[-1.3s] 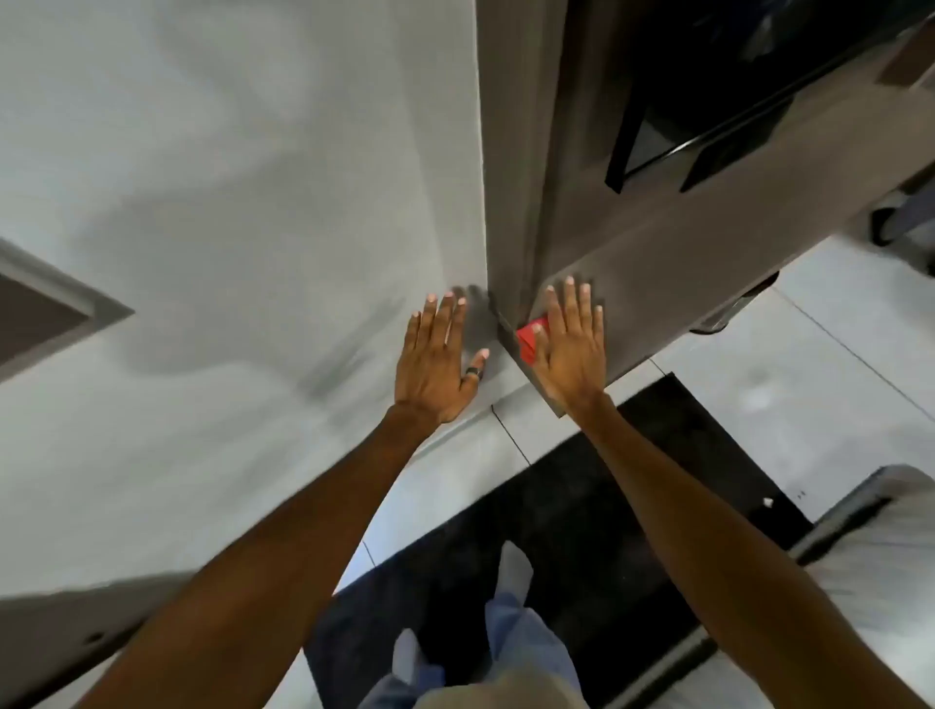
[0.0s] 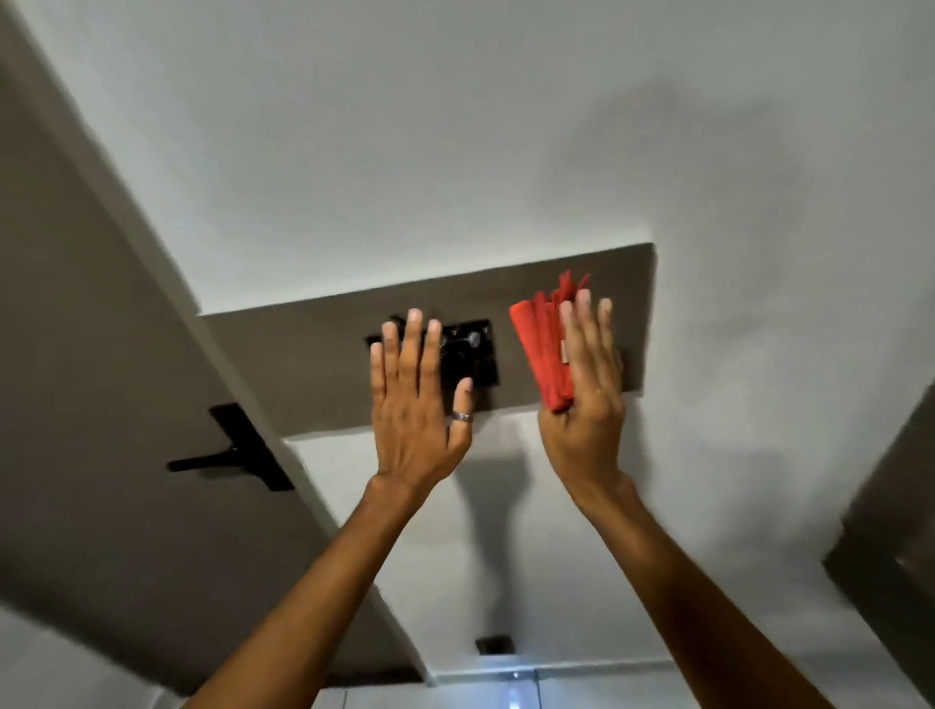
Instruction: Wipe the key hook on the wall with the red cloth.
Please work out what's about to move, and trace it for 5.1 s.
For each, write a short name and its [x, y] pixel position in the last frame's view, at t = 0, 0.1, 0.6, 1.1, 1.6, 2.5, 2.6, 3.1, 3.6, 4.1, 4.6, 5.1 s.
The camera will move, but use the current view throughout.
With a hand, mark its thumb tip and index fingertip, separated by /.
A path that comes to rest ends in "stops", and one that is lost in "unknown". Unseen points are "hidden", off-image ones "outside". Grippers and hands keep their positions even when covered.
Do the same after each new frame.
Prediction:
red cloth: [554, 339] [486, 341] [462, 340] [465, 342] [466, 336] [462, 337] [463, 332] [483, 340] [484, 336] [477, 361] [476, 368] [465, 340]
left hand: [458, 374]/[424, 320] [400, 364]/[360, 313] [343, 355]/[319, 308] [342, 337]/[317, 294] [346, 339]/[316, 296] stops
right hand: [563, 356]/[570, 308] [480, 352]/[486, 312] [435, 370]/[436, 330] [438, 359]/[450, 322] [444, 349]/[449, 312] [448, 350]/[458, 304] [441, 346]/[449, 298] [456, 359]/[460, 319] [456, 344]/[462, 313] [447, 376]/[457, 338] [445, 384]/[447, 352] [432, 343]/[444, 311]

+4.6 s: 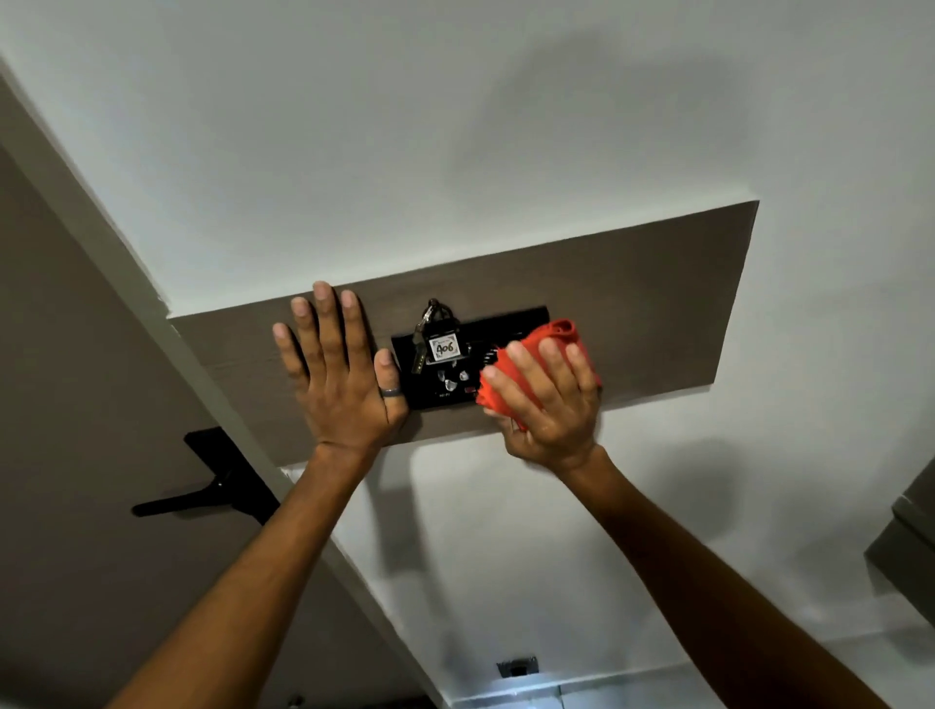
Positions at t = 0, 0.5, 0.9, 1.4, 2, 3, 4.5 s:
red cloth: [532, 368] [521, 334] [518, 333] [556, 325] [474, 358] [467, 379] [519, 316]
right hand: [492, 390]/[495, 350] [480, 340]/[491, 300] [471, 358]/[483, 306] [527, 338]/[541, 285] [439, 371]/[459, 324] [429, 390]/[441, 347] [480, 333]/[484, 291]

